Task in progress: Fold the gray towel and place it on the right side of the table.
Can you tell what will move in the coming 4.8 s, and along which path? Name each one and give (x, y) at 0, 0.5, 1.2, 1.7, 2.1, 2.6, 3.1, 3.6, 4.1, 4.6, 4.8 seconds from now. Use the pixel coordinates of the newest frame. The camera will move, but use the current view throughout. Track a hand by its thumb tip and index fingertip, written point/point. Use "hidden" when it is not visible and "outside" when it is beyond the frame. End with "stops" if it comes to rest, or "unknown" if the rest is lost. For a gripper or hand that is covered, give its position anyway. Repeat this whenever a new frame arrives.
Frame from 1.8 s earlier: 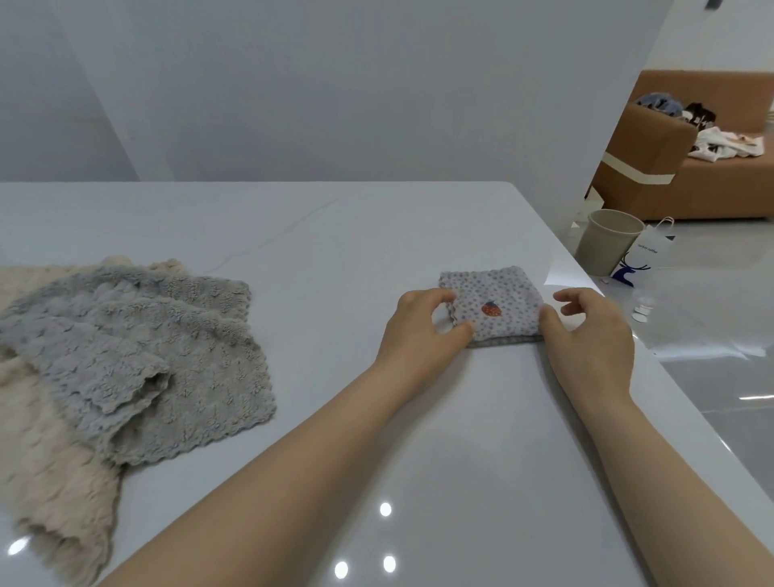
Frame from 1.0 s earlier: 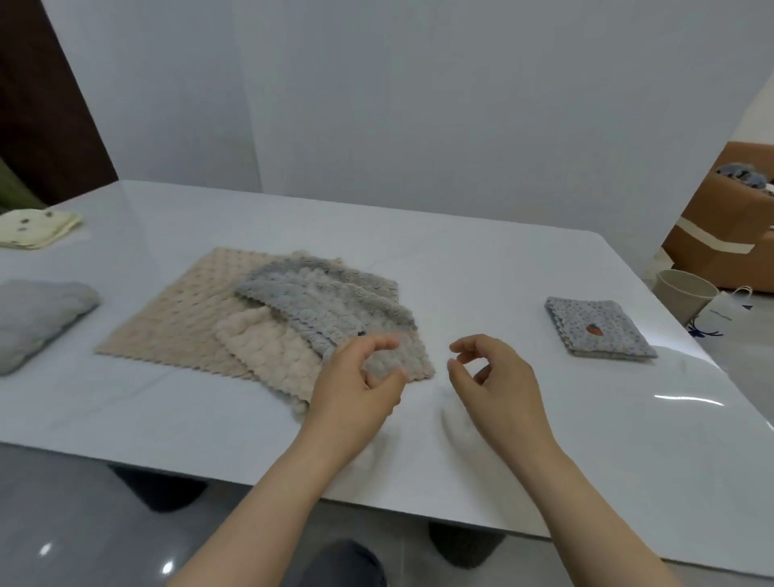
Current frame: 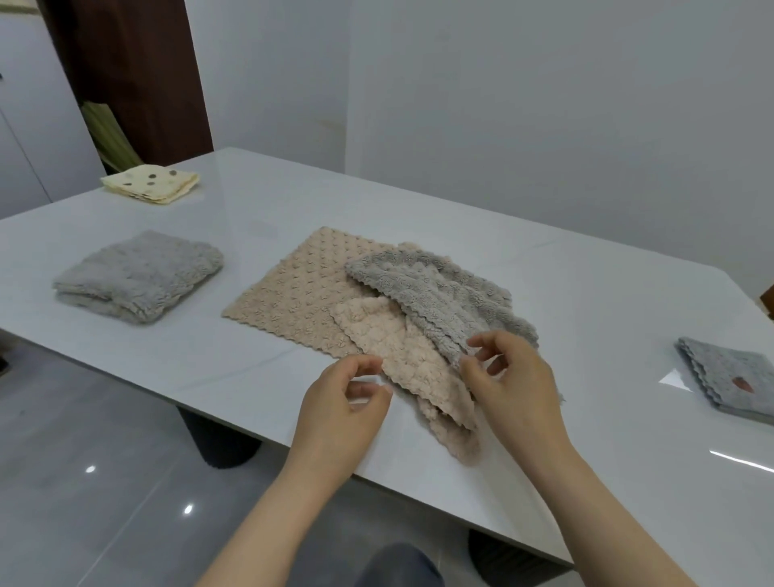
gray textured towel: (441, 300) (442, 298) (463, 317) (508, 343) (529, 366) (515, 411) (496, 419) (464, 443) (479, 433) (448, 298) (434, 294)
left hand: (384, 381)/(385, 358) (380, 385)/(382, 366) (433, 366)/(414, 297) (418, 337)/(430, 345) (425, 309)/(423, 336) (380, 332)/(362, 362) (434, 342)/(421, 374) (440, 417)/(450, 400) (416, 344)/(432, 358) (319, 134)/(334, 160) (261, 97)/(286, 119)
right hand: (464, 357)/(464, 344) (466, 326)/(457, 329) (526, 333)/(515, 351) (620, 343)/(612, 360) (694, 306)/(680, 324) (669, 321)/(652, 333) (589, 349)/(583, 320) (478, 425)/(464, 387) (512, 361)/(503, 368) (638, 212)/(648, 190) (689, 186)/(740, 112)

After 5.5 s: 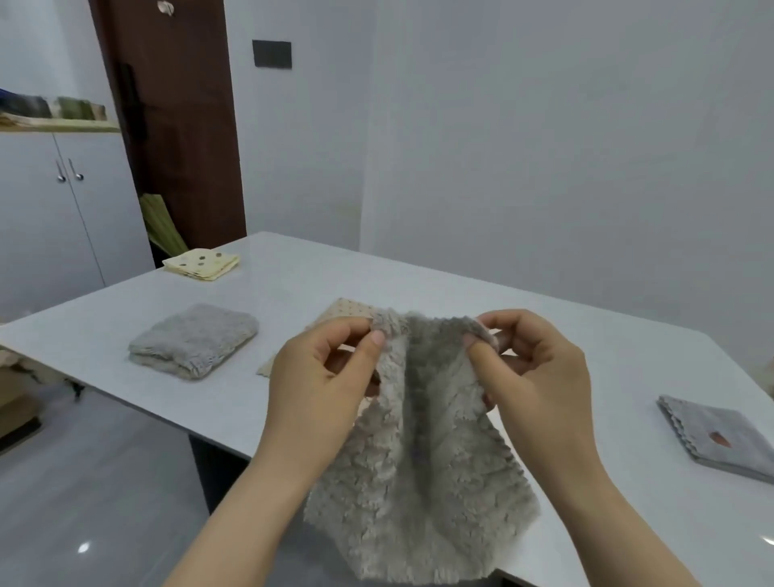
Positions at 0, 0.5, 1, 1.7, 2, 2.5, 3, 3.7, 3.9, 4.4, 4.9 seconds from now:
gray textured towel: (420, 448) (394, 519) (382, 536) (375, 554) (376, 556) (372, 553) (356, 499) (401, 497) (388, 498) (372, 516) (403, 527)
left hand: (378, 332)/(391, 334) (391, 406)/(400, 404) (393, 417)/(407, 422) (389, 430)/(410, 443) (391, 432)/(406, 451) (381, 428)/(398, 445) (333, 399)/(352, 402) (324, 385)/(337, 395) (340, 394)/(346, 406) (376, 411)/(389, 421) (392, 463)/(396, 457)
right hand: (471, 339)/(470, 335) (412, 427)/(404, 380) (418, 416)/(422, 414) (401, 415)/(405, 433) (399, 419)/(404, 432) (394, 419)/(402, 433) (440, 432)/(453, 443) (454, 398)/(461, 375) (455, 406)/(455, 389) (403, 422)/(403, 422) (403, 427)/(404, 426)

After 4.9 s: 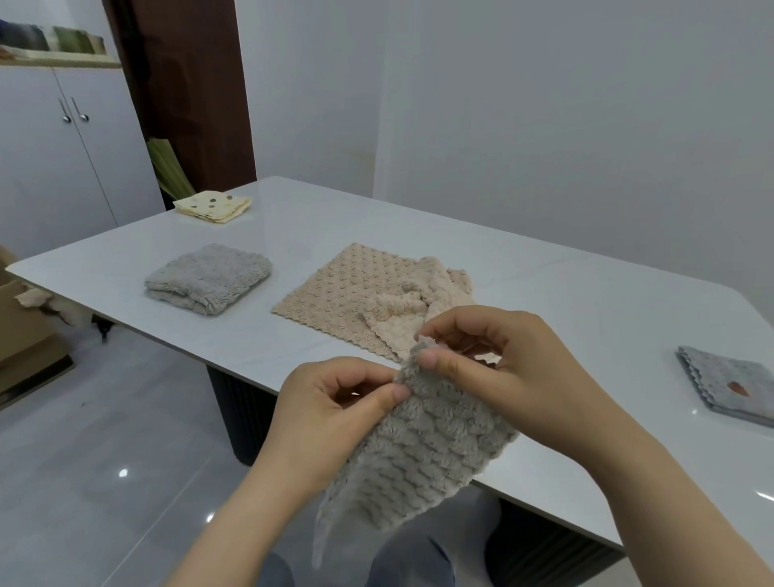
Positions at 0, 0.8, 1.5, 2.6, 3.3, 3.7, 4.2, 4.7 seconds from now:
gray textured towel: (417, 445) (437, 433) (463, 435) (436, 438) (432, 424) (448, 417) (439, 439) (427, 463)
left hand: (407, 389)/(411, 383) (403, 429)/(402, 424) (364, 467)/(361, 469) (316, 427)/(314, 440) (308, 375)/(302, 407) (342, 356)/(332, 394) (425, 386)/(428, 387) (416, 407)/(435, 400)
right hand: (420, 352)/(420, 352) (442, 337)/(440, 346) (510, 330)/(506, 340) (555, 357)/(550, 367) (574, 365)/(568, 373) (562, 349)/(558, 366) (472, 377)/(471, 392) (449, 402)/(435, 380)

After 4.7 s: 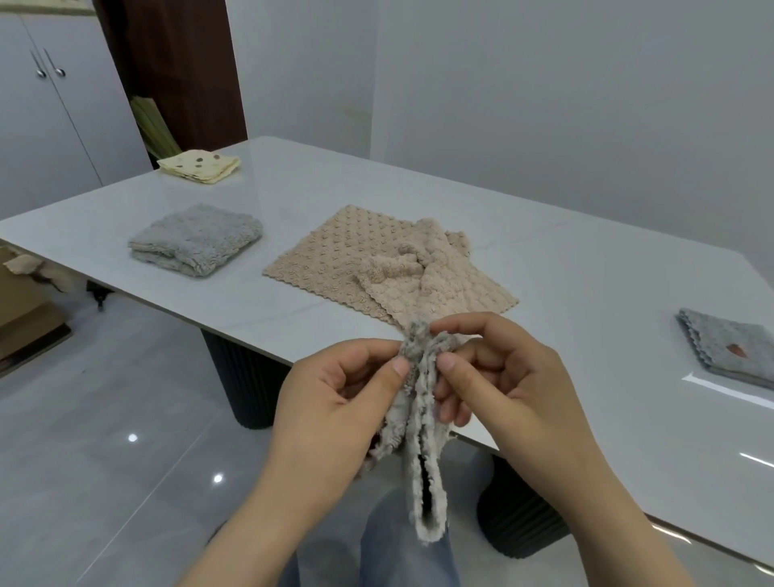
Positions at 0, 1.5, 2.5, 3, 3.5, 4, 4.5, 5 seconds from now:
gray textured towel: (417, 418) (399, 416) (476, 402) (587, 403) (641, 408) (634, 394) (642, 398) (640, 395)
left hand: (407, 363)/(427, 355) (381, 368)/(379, 344) (426, 349)/(425, 331) (544, 379)/(545, 339) (605, 381)/(604, 348) (602, 367)/(596, 338) (614, 376)/(602, 342) (554, 365)/(547, 341)
right hand: (441, 357)/(427, 334) (462, 381)/(477, 397) (504, 372)/(488, 377) (610, 375)/(592, 374) (672, 401)/(674, 385) (666, 386)/(688, 378) (673, 390)/(694, 382) (642, 375)/(658, 352)

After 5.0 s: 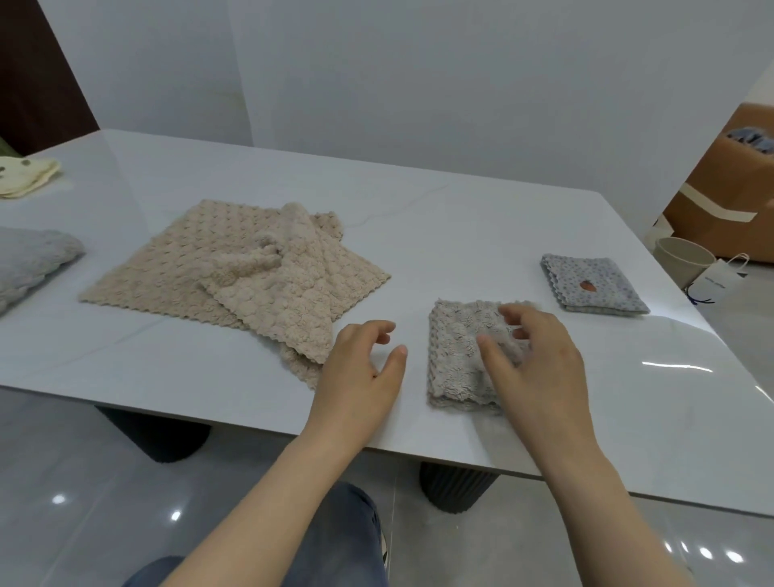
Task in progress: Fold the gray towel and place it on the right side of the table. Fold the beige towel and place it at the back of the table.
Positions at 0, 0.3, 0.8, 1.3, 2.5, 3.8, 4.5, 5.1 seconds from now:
beige textured towel: (288, 284) (288, 284) (288, 284) (280, 276) (252, 271) (197, 316) (177, 321) (171, 330)
left hand: (401, 343)/(397, 317) (311, 350)/(317, 331) (194, 372)/(202, 352) (216, 342)/(218, 315) (125, 237)/(109, 249) outside/(17, 207) (37, 223)/(12, 211) outside/(3, 196)
right hand: (484, 334)/(498, 307) (393, 336)/(400, 305) (277, 349)/(290, 321) (285, 323)/(283, 333) (299, 204)/(301, 217) (253, 180)/(227, 181) (194, 221)/(122, 188) (101, 196)/(131, 220)

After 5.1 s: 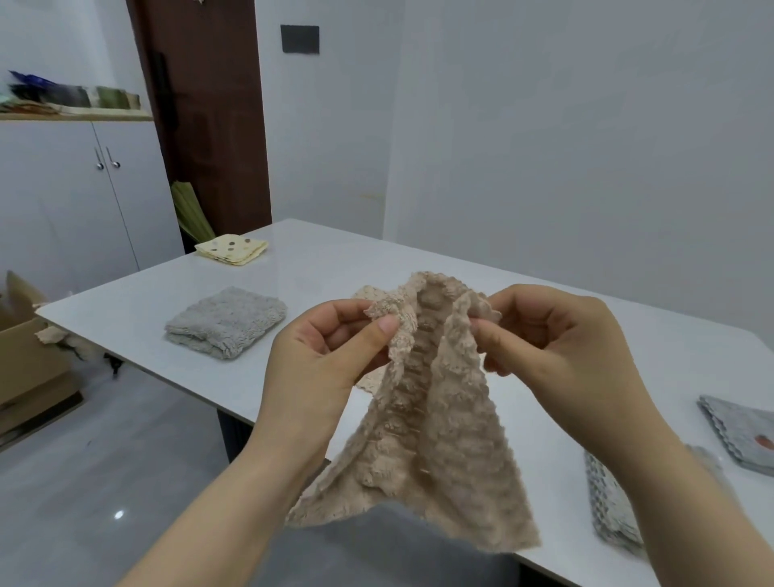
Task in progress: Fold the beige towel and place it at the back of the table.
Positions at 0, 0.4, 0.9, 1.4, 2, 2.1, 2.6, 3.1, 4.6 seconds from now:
beige textured towel: (429, 411) (411, 415) (399, 457) (391, 468) (391, 465) (379, 459) (366, 419) (378, 426) (397, 472)
left hand: (395, 325)/(385, 310) (403, 303)/(404, 294) (390, 329)/(404, 319) (399, 338)/(420, 334) (394, 333)/(407, 335) (389, 327)/(398, 331) (333, 303)/(343, 304) (318, 299)/(326, 294) (406, 423)/(390, 407)
right hand: (464, 326)/(478, 344) (442, 306)/(463, 320) (420, 343)/(425, 363) (417, 343)/(431, 372) (410, 351)/(435, 378) (419, 352)/(443, 379) (452, 365)/(454, 367) (466, 341)/(472, 297) (415, 372)/(422, 390)

